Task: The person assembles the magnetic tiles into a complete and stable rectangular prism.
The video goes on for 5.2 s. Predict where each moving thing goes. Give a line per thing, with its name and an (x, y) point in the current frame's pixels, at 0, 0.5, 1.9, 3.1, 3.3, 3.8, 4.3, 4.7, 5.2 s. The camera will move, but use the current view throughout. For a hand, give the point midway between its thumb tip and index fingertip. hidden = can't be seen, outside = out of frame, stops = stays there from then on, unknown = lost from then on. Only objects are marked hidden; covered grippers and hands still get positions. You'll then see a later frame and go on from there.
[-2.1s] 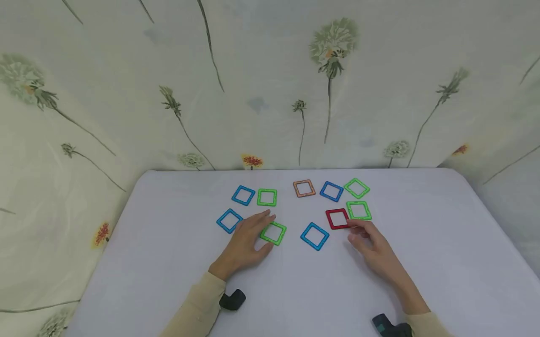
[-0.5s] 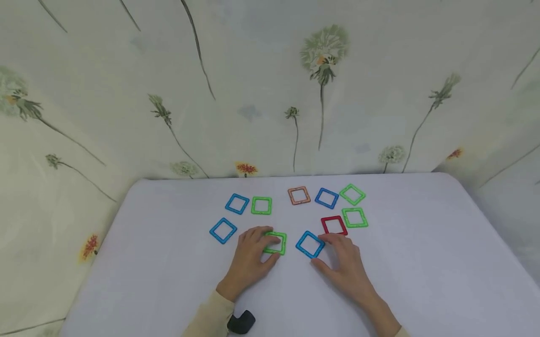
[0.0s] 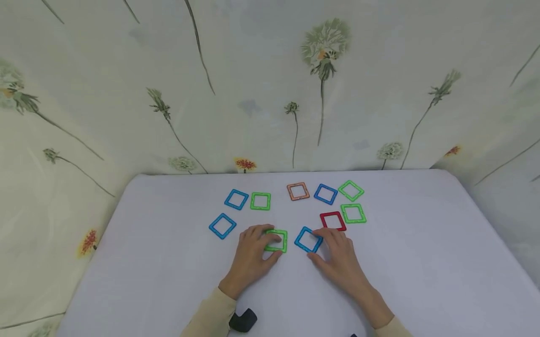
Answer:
green square magnetic tile: (276, 241) (277, 242) (281, 238) (284, 237) stops
left hand: (291, 243) (291, 244) (295, 239) (299, 237) (299, 237) (301, 235) (302, 234) (302, 234) (296, 222)

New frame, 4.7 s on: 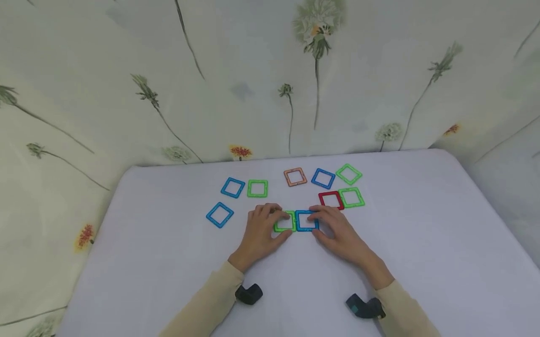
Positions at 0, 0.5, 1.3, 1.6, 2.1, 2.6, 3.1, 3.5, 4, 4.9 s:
green square magnetic tile: (257, 188) (257, 188) (257, 188) (258, 189) (259, 191) (261, 193) (261, 190) (259, 190) (262, 192) (268, 203)
left hand: (301, 221) (294, 209) (275, 189) (276, 190) (277, 191) (279, 190) (277, 185) (276, 184) (278, 188) (282, 200)

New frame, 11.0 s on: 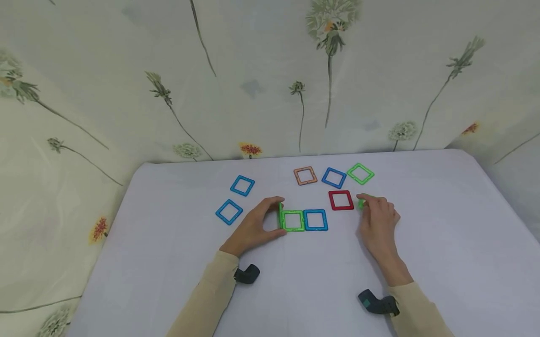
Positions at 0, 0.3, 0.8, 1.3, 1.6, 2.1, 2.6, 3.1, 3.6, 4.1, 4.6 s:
green square magnetic tile: (366, 203) (370, 203) (373, 202) (362, 204) (354, 205) (345, 205) (336, 203) (328, 200) (320, 198) (310, 197) (304, 198)
right hand: (369, 200) (373, 198) (376, 195) (365, 197) (359, 197) (350, 197) (341, 195) (331, 193) (325, 192) (314, 191) (308, 191)

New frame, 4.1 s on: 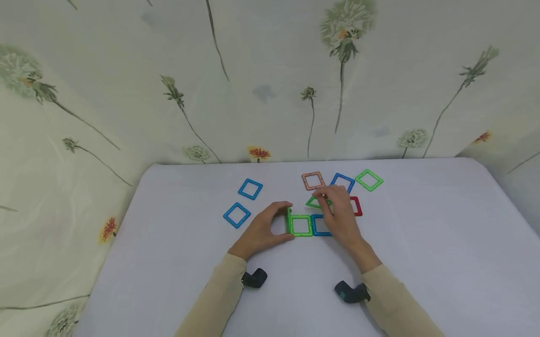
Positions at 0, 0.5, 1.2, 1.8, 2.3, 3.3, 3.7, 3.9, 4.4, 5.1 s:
green square magnetic tile: (319, 202) (313, 203) (303, 209) (300, 211) (300, 212) (299, 210) stops
right hand: (323, 196) (317, 196) (308, 199) (305, 201) (312, 204) (316, 206) (315, 205) (315, 204) (315, 203) (322, 198)

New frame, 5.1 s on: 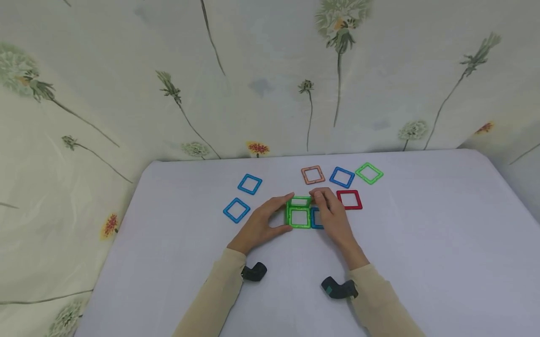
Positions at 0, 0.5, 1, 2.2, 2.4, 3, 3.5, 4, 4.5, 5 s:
right hand: (321, 192) (326, 191) (352, 185) (364, 187) (363, 187) (363, 190) (362, 192) (362, 194) stops

